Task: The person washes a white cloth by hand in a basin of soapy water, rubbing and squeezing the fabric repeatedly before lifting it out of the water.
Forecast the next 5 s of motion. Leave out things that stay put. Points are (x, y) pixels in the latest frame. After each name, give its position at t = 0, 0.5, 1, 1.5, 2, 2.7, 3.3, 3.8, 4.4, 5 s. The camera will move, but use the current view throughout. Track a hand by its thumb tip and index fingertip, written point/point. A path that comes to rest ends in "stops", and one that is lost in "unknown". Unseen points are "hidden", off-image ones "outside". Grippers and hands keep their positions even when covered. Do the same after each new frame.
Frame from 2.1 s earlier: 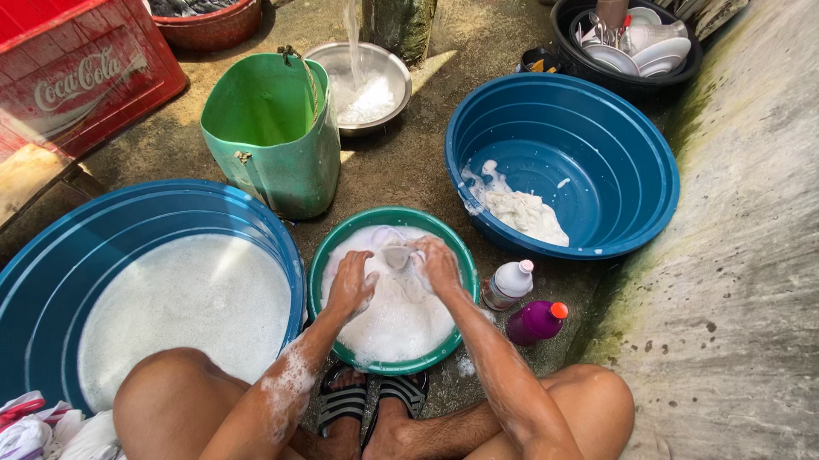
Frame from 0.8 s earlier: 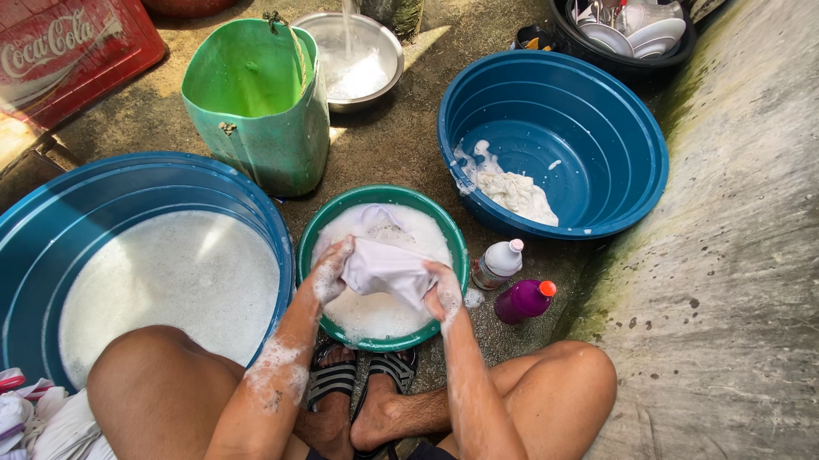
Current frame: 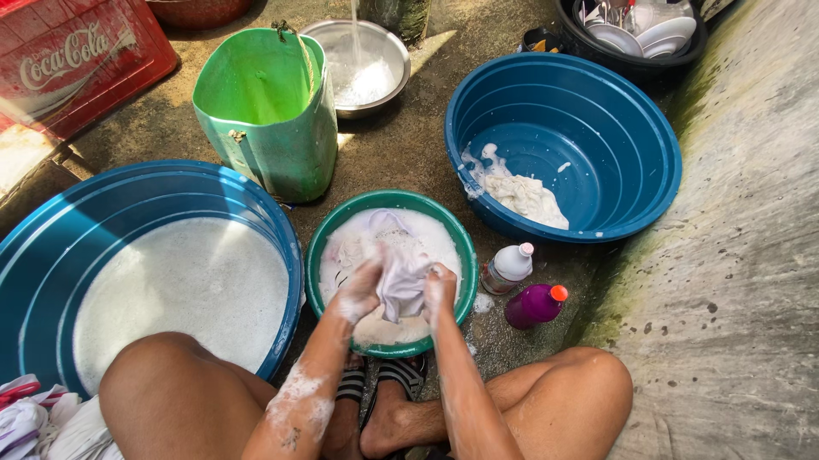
small white cloth: (402, 281) (401, 306) (400, 292) (404, 293) (412, 282) (414, 302) (413, 290) (412, 298) (427, 282) (418, 298)
left hand: (383, 253)/(400, 261) (396, 273)/(401, 281) (386, 259)/(404, 272) (397, 264)/(411, 284) (383, 256)/(390, 273) (416, 275)/(421, 289) (410, 271)/(417, 278) (412, 261)/(419, 287) (399, 264)/(418, 273) (406, 265)/(413, 284)
right hand: (422, 260)/(421, 276) (436, 274)/(437, 258) (385, 281)/(390, 275) (411, 262)/(426, 255) (432, 284)/(429, 263) (422, 287)/(432, 256) (399, 282)/(402, 281) (420, 266)/(433, 266) (441, 272)/(442, 261) (427, 266)/(430, 273)

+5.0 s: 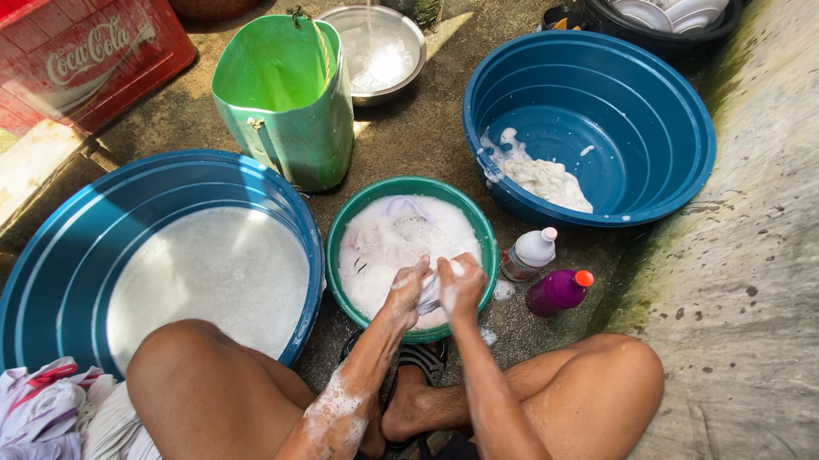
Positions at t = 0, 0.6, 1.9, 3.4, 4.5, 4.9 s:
small white cloth: (431, 290) (455, 284) (421, 272) (420, 269) (424, 286) (417, 285)
left hand: (419, 257)/(427, 276) (421, 282)/(410, 295) (413, 305)/(416, 278) (392, 250)/(412, 256) (414, 282)/(413, 273) (412, 255)/(411, 272)
right hand: (440, 258)/(444, 265) (480, 260)/(470, 253) (430, 289)/(444, 254) (436, 274)/(431, 264) (443, 288)/(442, 278) (403, 261)/(398, 271)

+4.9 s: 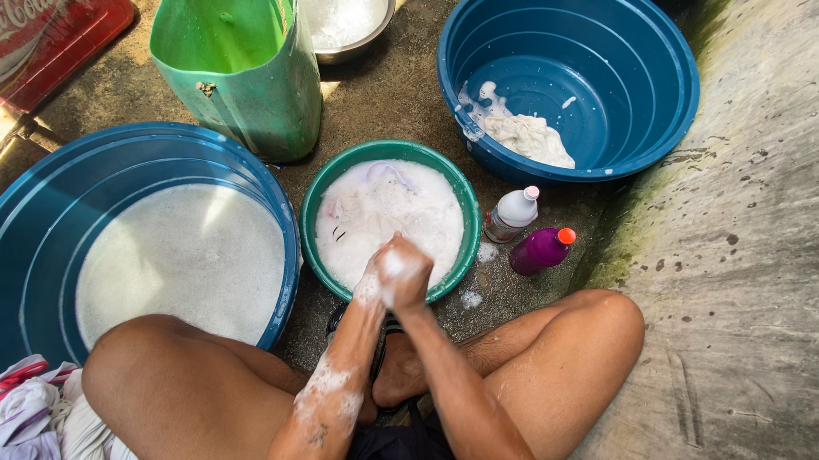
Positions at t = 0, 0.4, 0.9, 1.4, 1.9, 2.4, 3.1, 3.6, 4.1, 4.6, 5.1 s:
small white cloth: (398, 264) (402, 268) (427, 251) (407, 264) (414, 258) (396, 284) (437, 280) (430, 267) (402, 249) (405, 257) (403, 270)
left hand: (391, 233)/(391, 251) (392, 229)/(405, 246) (399, 253)/(407, 260) (403, 239)/(417, 251) (380, 234)/(401, 247) (389, 246)/(414, 255) (431, 286)/(438, 281) (422, 281)/(409, 224) (365, 231)/(381, 234) (394, 233)/(407, 236) (378, 251)/(400, 255)
right hand: (381, 240)/(377, 252) (411, 239)/(429, 210) (456, 227)/(447, 217) (401, 244)/(396, 259) (449, 232)/(441, 233) (372, 270)/(371, 278) (450, 237)/(418, 259) (440, 259)/(420, 244) (438, 242)/(434, 236) (430, 242)/(416, 235) (448, 238)/(460, 212)

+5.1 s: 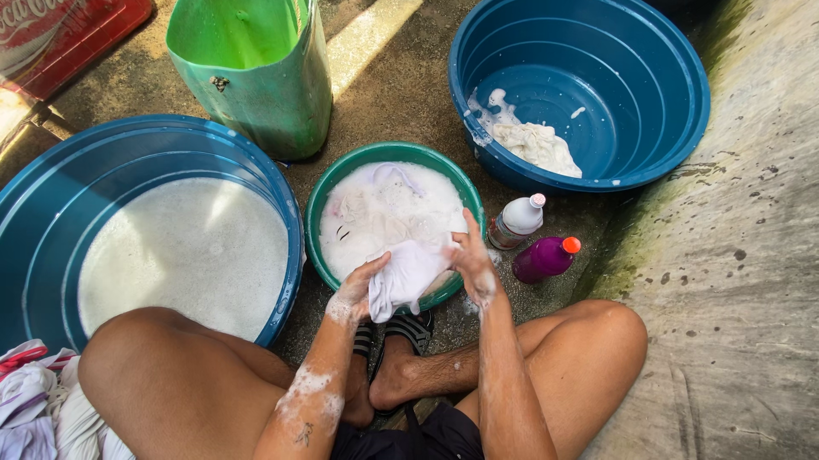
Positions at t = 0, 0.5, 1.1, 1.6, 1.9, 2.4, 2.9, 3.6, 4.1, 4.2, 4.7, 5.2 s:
small white cloth: (407, 273) (427, 258) (414, 275) (424, 273) (419, 272) (419, 270) (592, 77) (573, 116) stops
lavender-white cloth: (395, 179) (395, 179) (395, 179) (395, 179) (395, 179) (395, 179) (395, 179) (391, 189) (427, 166) (435, 153) (420, 210) (428, 167)
left hand: (384, 253)/(405, 259) (399, 246)/(417, 254) (396, 244)/(414, 258) (424, 276)/(417, 265) (420, 271)/(404, 250) (375, 260)/(376, 264) (381, 263)/(382, 269) (380, 243)/(372, 243) (409, 177)/(411, 173) (415, 158)/(414, 160) (414, 218)/(401, 202) (379, 128)/(380, 149)
right hand: (454, 243)/(466, 217) (444, 242)/(435, 227) (443, 241)/(442, 241) (446, 263)/(452, 245) (422, 252)/(400, 259) (428, 251)/(422, 248) (504, 130)/(502, 129) (409, 187)/(408, 185) (443, 126)/(437, 118) (473, 105)/(464, 97) (457, 175)/(460, 179) (516, 108)/(521, 131)

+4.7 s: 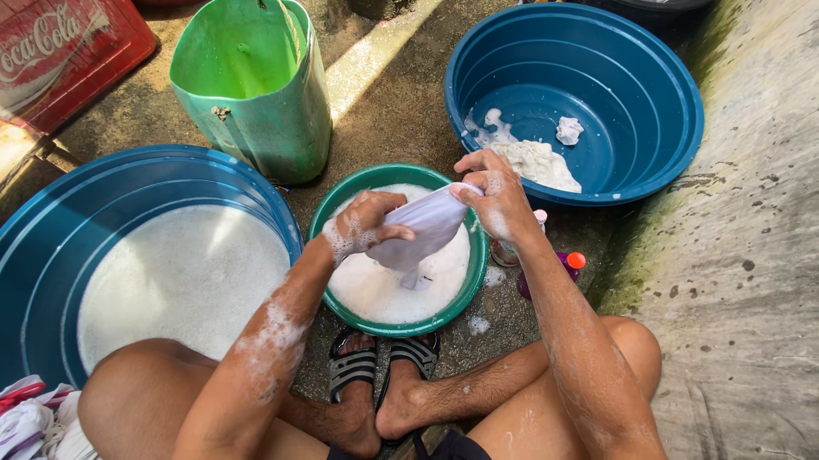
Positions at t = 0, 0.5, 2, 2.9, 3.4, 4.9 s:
lavender-white cloth: (421, 226) (433, 184) (374, 255) (393, 258) (384, 280) (393, 244)
left hand: (414, 233)/(401, 216) (378, 146)/(379, 166) (381, 260)/(377, 238) (384, 259)/(391, 257) (364, 255)/(384, 253) (407, 266)/(401, 253)
right hand: (455, 190)/(459, 194) (511, 125)/(517, 147) (385, 279)/(385, 267) (384, 264)/(394, 271) (416, 269)/(427, 258) (415, 280)/(417, 249)

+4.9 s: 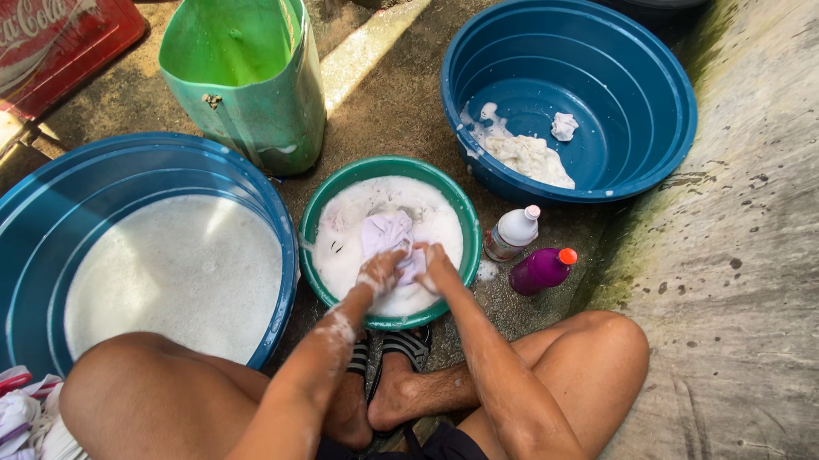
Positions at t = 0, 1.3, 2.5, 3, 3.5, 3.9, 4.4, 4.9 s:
lavender-white cloth: (390, 243) (410, 164) (395, 268) (391, 252) (401, 257) (399, 259) (396, 263) (410, 268)
left hand: (405, 264)/(398, 251) (411, 155)/(422, 135) (384, 234)/(390, 242) (351, 227)/(367, 224) (386, 251)/(395, 252) (357, 229)/(395, 238) (389, 238)/(391, 258) (381, 236)/(405, 249)
right hand: (412, 279)/(415, 247) (468, 161)/(459, 158) (424, 277)/(412, 253) (432, 250)/(412, 232) (399, 235)/(401, 238) (433, 256)/(435, 231) (369, 263)/(380, 287) (428, 244)/(442, 238)

